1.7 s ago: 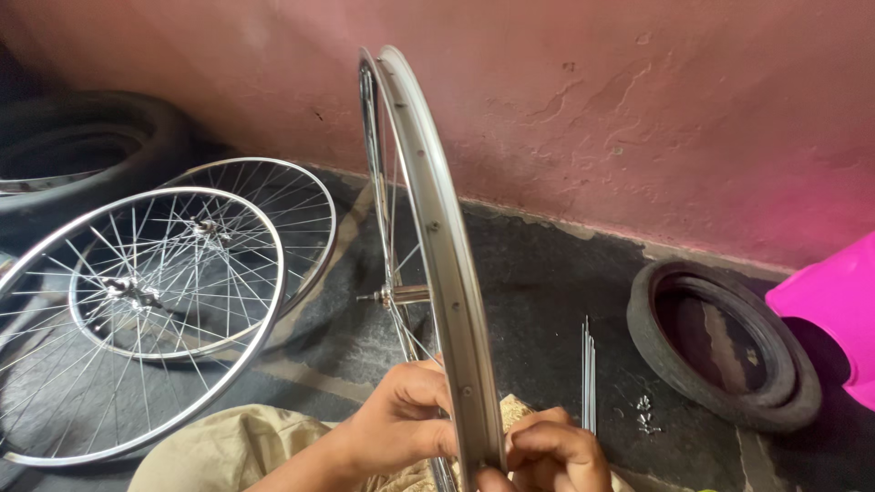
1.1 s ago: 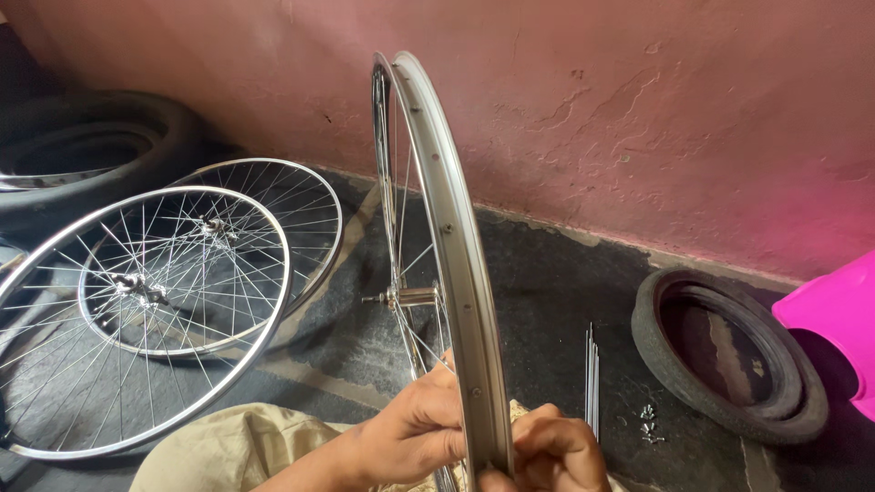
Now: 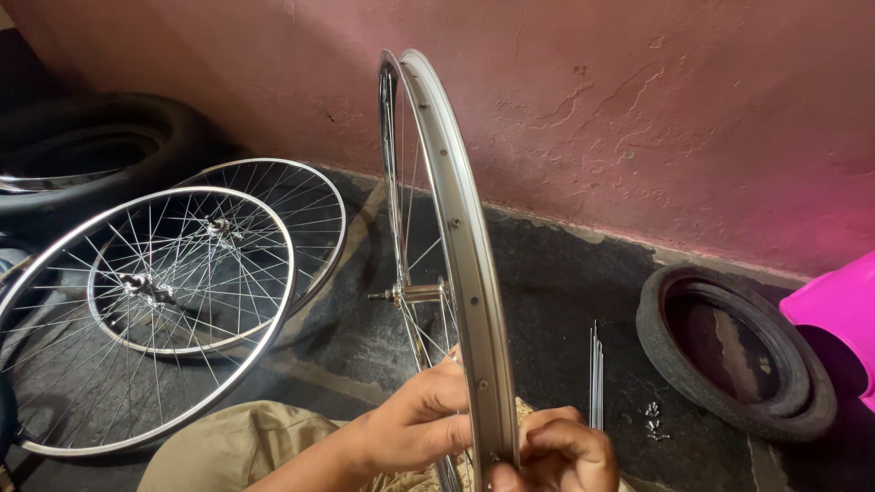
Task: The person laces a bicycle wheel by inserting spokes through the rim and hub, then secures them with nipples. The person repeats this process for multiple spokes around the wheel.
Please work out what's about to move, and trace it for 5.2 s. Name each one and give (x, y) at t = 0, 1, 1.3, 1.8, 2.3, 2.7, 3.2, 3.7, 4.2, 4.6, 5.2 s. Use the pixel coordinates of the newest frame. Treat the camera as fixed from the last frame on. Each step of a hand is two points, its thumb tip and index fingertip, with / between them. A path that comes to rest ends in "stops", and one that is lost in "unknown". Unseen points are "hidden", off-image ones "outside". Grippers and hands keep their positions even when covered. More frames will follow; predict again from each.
partly laced bicycle wheel: (422, 292) (424, 290) (418, 278) (411, 267) (408, 266) (409, 263) (403, 274) (411, 277) (401, 256) (407, 255) (409, 258)
thin steel spoke: hidden hidden hidden hidden hidden hidden hidden (597, 318) (565, 298) (531, 292) (516, 290)
left hand: (489, 441)/(511, 439) (490, 424)/(507, 427) (450, 412)/(347, 293) (322, 430)/(282, 343) (285, 401)/(264, 312) (263, 408)/(245, 332) (256, 416)/(248, 353) (245, 416)/(237, 325) (221, 330)/(205, 252) (221, 326)/(205, 246) (223, 336)/(209, 255)
right hand: (506, 463)/(545, 436) (501, 452)/(539, 446) (434, 471)/(450, 485) (615, 316)/(627, 306) (597, 422)/(610, 418) (602, 426)/(610, 421) (605, 409)/(614, 407) (601, 311)/(591, 299) (610, 306)/(587, 300) (581, 300)/(560, 298) (567, 303)/(551, 297)

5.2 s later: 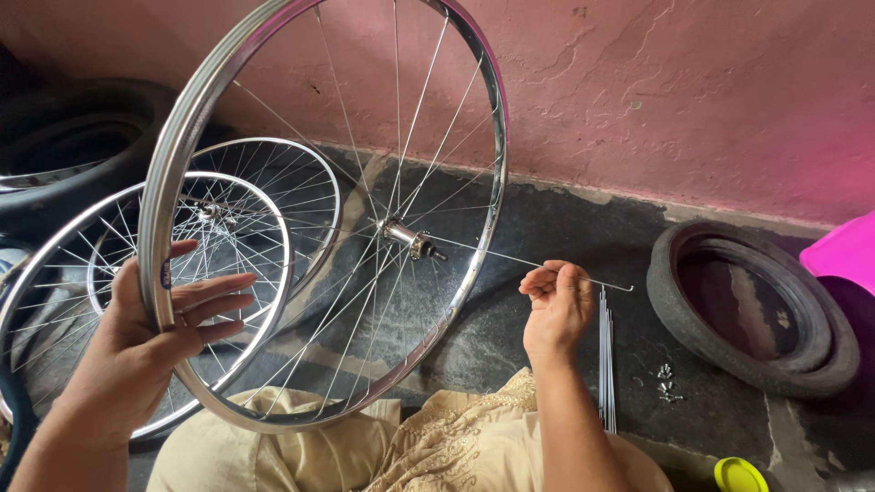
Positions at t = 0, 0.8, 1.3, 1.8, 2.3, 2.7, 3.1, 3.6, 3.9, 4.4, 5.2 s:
partly laced bicycle wheel: (399, 234) (419, 251) (427, 258) (421, 257) (422, 254) (421, 256) (427, 252) (424, 259) (428, 256) (434, 261) (429, 251)
thin steel spoke: (517, 260) (439, 254) (436, 255) (335, 212) (353, 163) (398, 146) (356, 172) (308, 279) (328, 267) stops
left hand: (207, 329)/(185, 245) (213, 400)/(246, 312) (365, 208)/(365, 206) (258, 150)/(263, 145) (414, 99)/(318, 77) (400, 84)/(412, 81) (317, 120)/(355, 102) (237, 383)/(253, 267) (278, 372)/(282, 291) (277, 400)/(287, 378) (282, 399)/(304, 347)
right hand: (571, 270)/(554, 265) (462, 272)/(456, 247) (464, 275)/(457, 251) (458, 276)/(451, 252) (451, 279)/(451, 249) (450, 280)/(450, 251) (453, 276)/(442, 254) (451, 275)/(448, 274) (453, 279)/(450, 277) (537, 249)/(537, 235) (677, 351)/(682, 367)

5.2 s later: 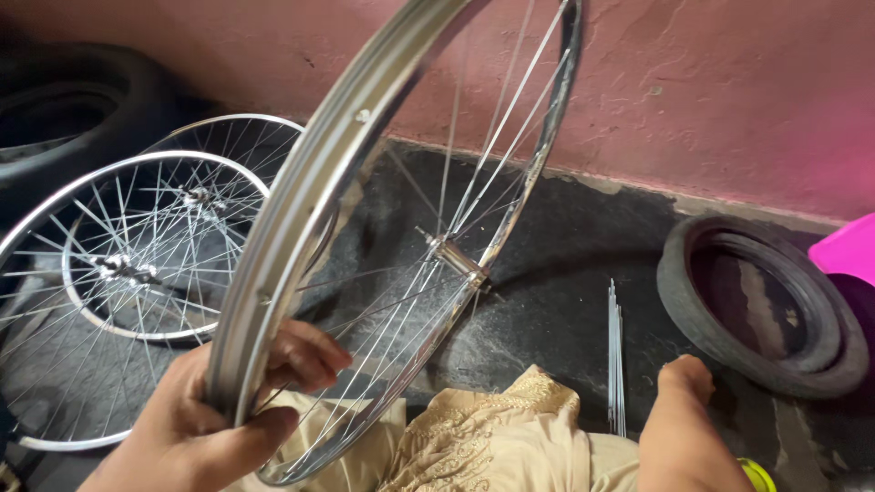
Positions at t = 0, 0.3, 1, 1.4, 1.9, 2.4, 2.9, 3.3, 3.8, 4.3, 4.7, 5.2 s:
partly laced bicycle wheel: (453, 257) (450, 258) (460, 275) (463, 284) (443, 291) (436, 301) (426, 312) stops
small metal spoke nipple: hidden hidden hidden hidden outside (620, 485) (558, 461) (564, 485) outside outside outside (538, 491)
left hand: (290, 429)/(312, 366) (303, 437)/(307, 396) (527, 462)/(565, 421) (524, 445)/(535, 439) (534, 478)/(536, 469) (534, 427)/(547, 424) (533, 422)/(543, 418) (537, 427)/(547, 423) (523, 450)/(536, 436) (529, 464)/(540, 459) (521, 480)/(533, 460) (535, 456)/(553, 454)
right hand: (688, 350)/(691, 366) (693, 333)/(700, 332) outside outside outside outside/(647, 487) (561, 478)/(570, 473) (566, 486)/outside outside outside outside outside

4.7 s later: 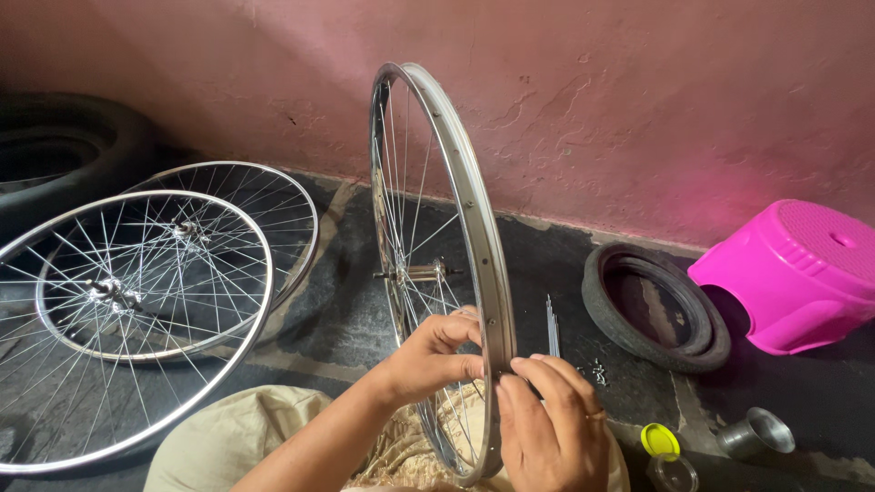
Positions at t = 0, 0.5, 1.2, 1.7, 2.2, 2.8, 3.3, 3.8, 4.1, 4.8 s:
left hand: (492, 375)/(498, 364) (500, 359)/(511, 363) (502, 358)/(510, 368) (499, 366)/(506, 370) (499, 366)/(502, 370) (492, 362)/(493, 365) (481, 329)/(475, 309) (471, 318)/(486, 305) (482, 316)/(493, 326) (470, 204)/(480, 203)
right hand: (502, 385)/(509, 375) (507, 376)/(509, 369) (500, 376)/(506, 368) (475, 432)/(545, 404) (469, 434)/(525, 397) stops

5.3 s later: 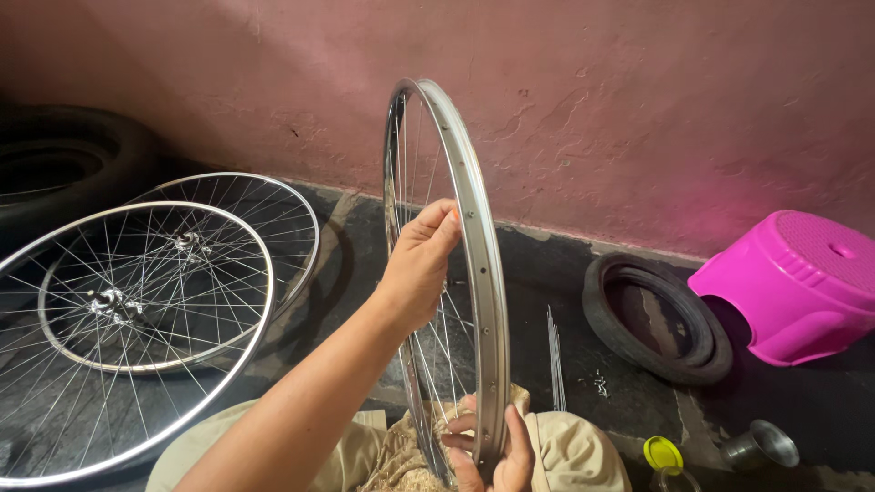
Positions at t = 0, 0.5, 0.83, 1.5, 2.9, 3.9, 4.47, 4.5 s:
partly laced bicycle wheel: (428, 280) (424, 284) (425, 286) (425, 282) (421, 237) (420, 234) (415, 234) (413, 234)
left hand: (462, 211)/(477, 217) (432, 337)/(435, 315) (470, 437)/(473, 421) (481, 413)/(492, 402) (378, 322)/(381, 274) (328, 317)/(337, 253) (286, 310)/(291, 237) (281, 309)/(287, 237)
right hand: (462, 447)/(516, 405) (496, 466)/(517, 411) (494, 444)/(495, 423) (494, 438)/(487, 419) (455, 419)/(453, 412) (555, 376)/(564, 372) (563, 368)/(570, 370) (563, 368)/(570, 370)

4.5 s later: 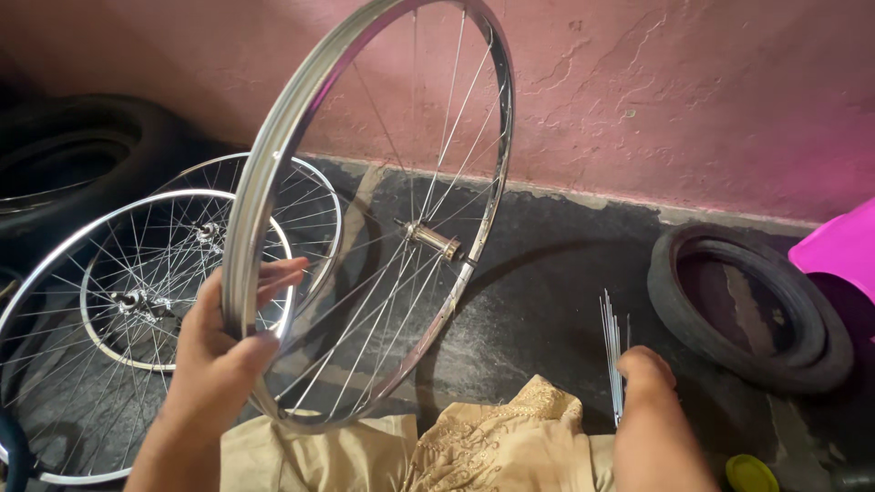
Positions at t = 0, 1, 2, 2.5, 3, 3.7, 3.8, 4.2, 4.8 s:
partly laced bicycle wheel: (427, 236) (410, 234) (416, 237) (439, 242) (448, 256) (428, 272) stops
thin steel spoke: (629, 344) (567, 271) (513, 269) (487, 259) (479, 260) (373, 264) (341, 264) (333, 232) (371, 187)
left hand: (266, 343)/(268, 253) (212, 328)/(213, 265) (217, 336)/(217, 273) (288, 382)/(284, 305) (356, 402)/(337, 329) (316, 246)/(318, 243) (270, 251)/(277, 241) (265, 192)/(262, 194) (451, 161)/(359, 165)
right hand: (622, 366)/(631, 367) (580, 274)/(563, 265) (536, 276)/(522, 267) (509, 266)/(515, 265) (481, 268)/(481, 250) (466, 283)/(468, 255) (459, 286)/(457, 259) stops

